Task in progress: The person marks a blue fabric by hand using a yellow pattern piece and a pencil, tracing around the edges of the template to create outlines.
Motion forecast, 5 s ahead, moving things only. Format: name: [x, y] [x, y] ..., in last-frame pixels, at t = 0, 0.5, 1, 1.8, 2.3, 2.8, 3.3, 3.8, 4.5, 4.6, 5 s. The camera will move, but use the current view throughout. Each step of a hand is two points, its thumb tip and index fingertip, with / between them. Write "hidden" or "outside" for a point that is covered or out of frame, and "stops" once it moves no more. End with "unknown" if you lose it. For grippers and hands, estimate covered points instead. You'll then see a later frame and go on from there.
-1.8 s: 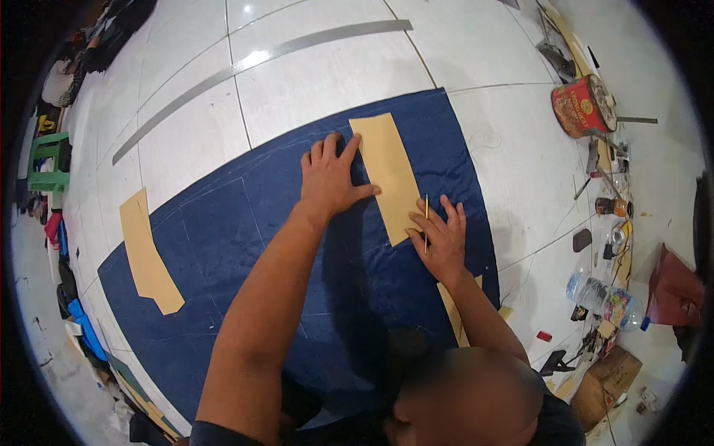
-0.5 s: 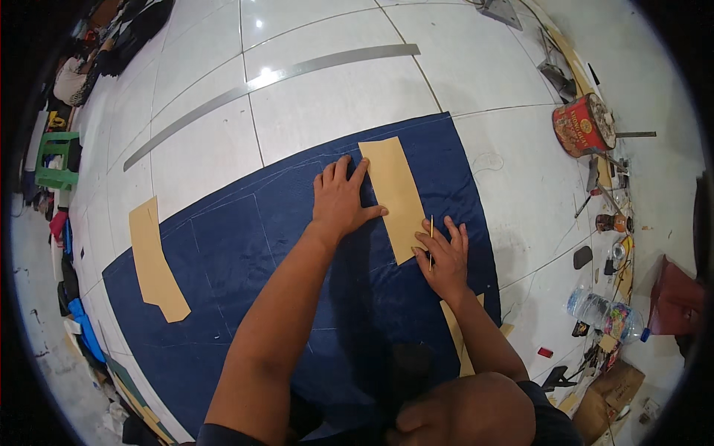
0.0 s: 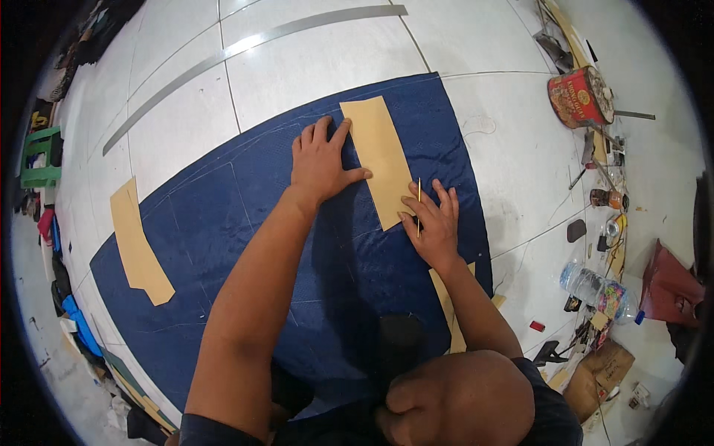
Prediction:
thin yellow pencil: [419, 207] [419, 208] [416, 209] [442, 173] [362, 100] [362, 103] [361, 104] [369, 101] [383, 98] [386, 97] [396, 96]
right hand: [403, 211]/[405, 196] [402, 212]/[405, 197] [401, 212]/[402, 199] [434, 171]/[426, 160] [350, 100]/[351, 95] [354, 104]/[354, 98] [352, 106]/[352, 102] [362, 103]/[361, 99] [377, 100]/[376, 95] [378, 99]/[377, 94] [386, 97]/[387, 94]

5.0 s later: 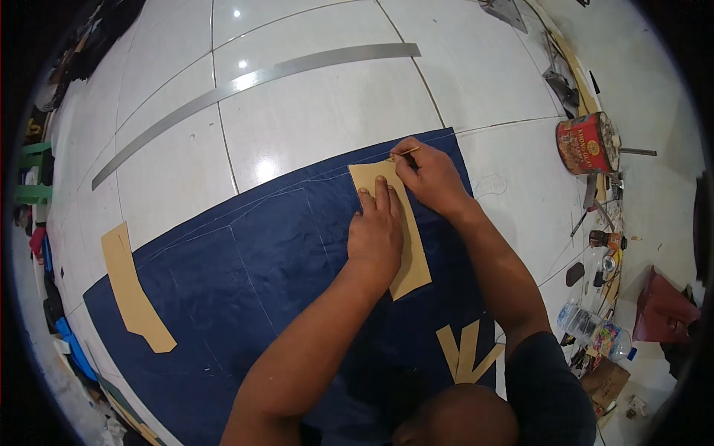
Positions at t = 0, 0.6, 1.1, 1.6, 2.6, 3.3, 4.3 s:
thin yellow pencil: [406, 153] [408, 154] [414, 211] [420, 252] [443, 282] [400, 293] [421, 281]
left hand: [388, 230]/[385, 185] [387, 248]/[390, 181] [385, 228]/[391, 180] [381, 251]/[386, 177] [380, 248]/[387, 169] stops
right hand: [396, 155]/[396, 149] [404, 156]/[404, 149] [413, 212]/[415, 204] [420, 255]/[420, 247] [440, 284]/[442, 275] [396, 295]/[398, 286] [415, 285]/[418, 278]

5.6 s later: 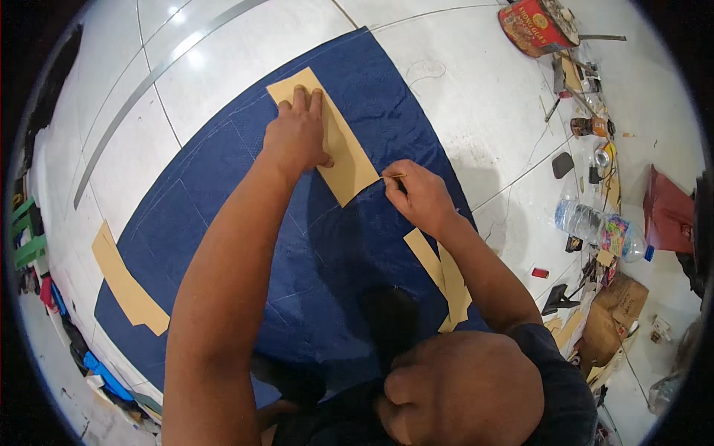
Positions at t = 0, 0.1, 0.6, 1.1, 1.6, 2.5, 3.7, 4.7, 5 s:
rectangular yellow pattern piece: [325, 134] [325, 134] [324, 139] [378, 107] [374, 111] [366, 112] stops
thin yellow pencil: [393, 176] [387, 175] [373, 183] [410, 158] stops
left hand: [325, 165]/[315, 87] [324, 164]/[314, 86] [328, 165]/[317, 99] [328, 160]/[307, 124] [351, 126]/[326, 84] [355, 125]/[326, 83] [353, 126]/[325, 81] stops
right hand: [388, 178]/[390, 169] [388, 177]/[390, 169] [360, 192]/[362, 182] [394, 163]/[395, 148] [396, 166]/[394, 153] [394, 169]/[392, 154] [395, 165]/[399, 147] stops

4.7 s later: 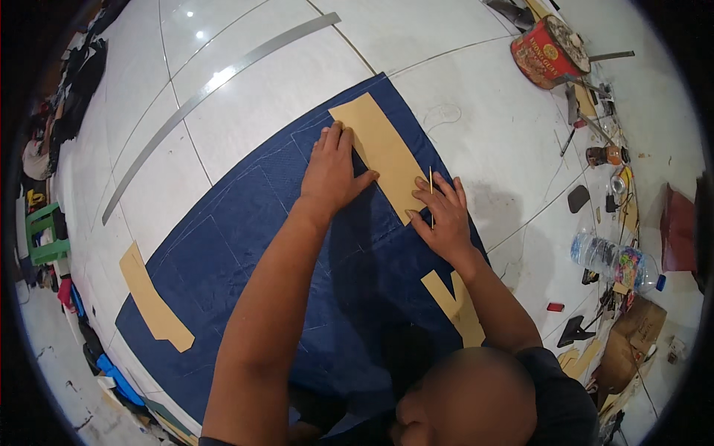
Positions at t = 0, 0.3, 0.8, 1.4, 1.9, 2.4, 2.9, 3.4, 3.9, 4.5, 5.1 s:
thin yellow pencil: [431, 197] [429, 196] [429, 199] [429, 199] [428, 200] [429, 200] [429, 200] [429, 198] [429, 199] [432, 197] [354, 97]
right hand: [411, 208]/[415, 190] [411, 208]/[413, 190] [408, 211]/[412, 194] [408, 210]/[412, 196] [408, 212]/[413, 197] [409, 212]/[413, 197] [410, 212]/[413, 198] [409, 211]/[413, 196] [409, 212]/[412, 198] [412, 211]/[415, 191] [344, 95]/[348, 93]

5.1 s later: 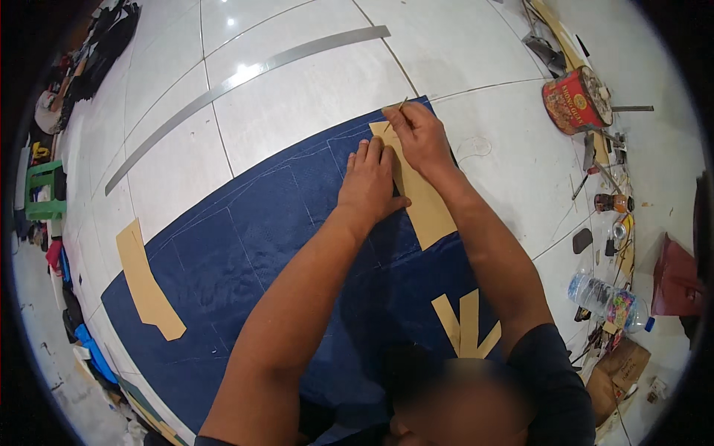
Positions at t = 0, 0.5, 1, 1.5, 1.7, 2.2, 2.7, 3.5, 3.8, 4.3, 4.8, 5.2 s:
thin yellow pencil: [396, 115] [387, 114] [386, 115] [385, 115] [390, 111] [406, 113] [413, 109] [426, 107] [426, 146] [448, 198] [462, 231] [467, 234]
left hand: [404, 200]/[387, 144] [408, 200]/[389, 141] [407, 201]/[390, 140] [407, 201]/[389, 141] [407, 201]/[388, 142] [405, 201]/[394, 141] [403, 197]/[396, 137] [402, 198]/[414, 141] stops
right hand: [387, 112]/[389, 109] [376, 114]/[379, 109] [376, 116]/[378, 113] [376, 117]/[377, 114] [379, 112]/[380, 110] [395, 111]/[398, 108] [405, 108]/[408, 108] [418, 103]/[420, 106] [428, 143]/[429, 138] [448, 196]/[448, 190] [458, 227]/[459, 220] [462, 234]/[463, 227]

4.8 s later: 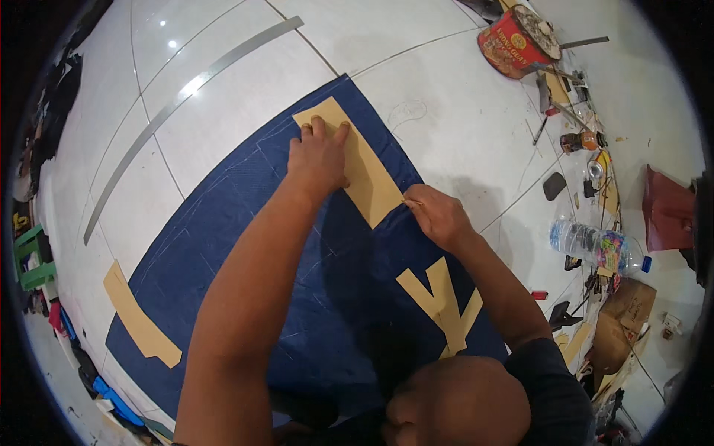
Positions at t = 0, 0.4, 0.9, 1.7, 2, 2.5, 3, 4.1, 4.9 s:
thin yellow pencil: [412, 201] [417, 202] [387, 225] [390, 224] [408, 200] [394, 206] [432, 198] [395, 210] [415, 196]
left hand: [339, 182]/[342, 120] [340, 181]/[342, 119] [340, 183]/[344, 117] [340, 182]/[344, 117] [340, 182]/[343, 116] [350, 189]/[344, 141] [362, 209]/[347, 147] stops
right hand: [406, 197]/[406, 190] [412, 203]/[412, 196] [383, 227]/[384, 218] [385, 228]/[387, 220] [393, 214]/[390, 202] [387, 212]/[382, 200] [411, 195]/[408, 181] [395, 208]/[395, 202] [413, 195]/[412, 190]

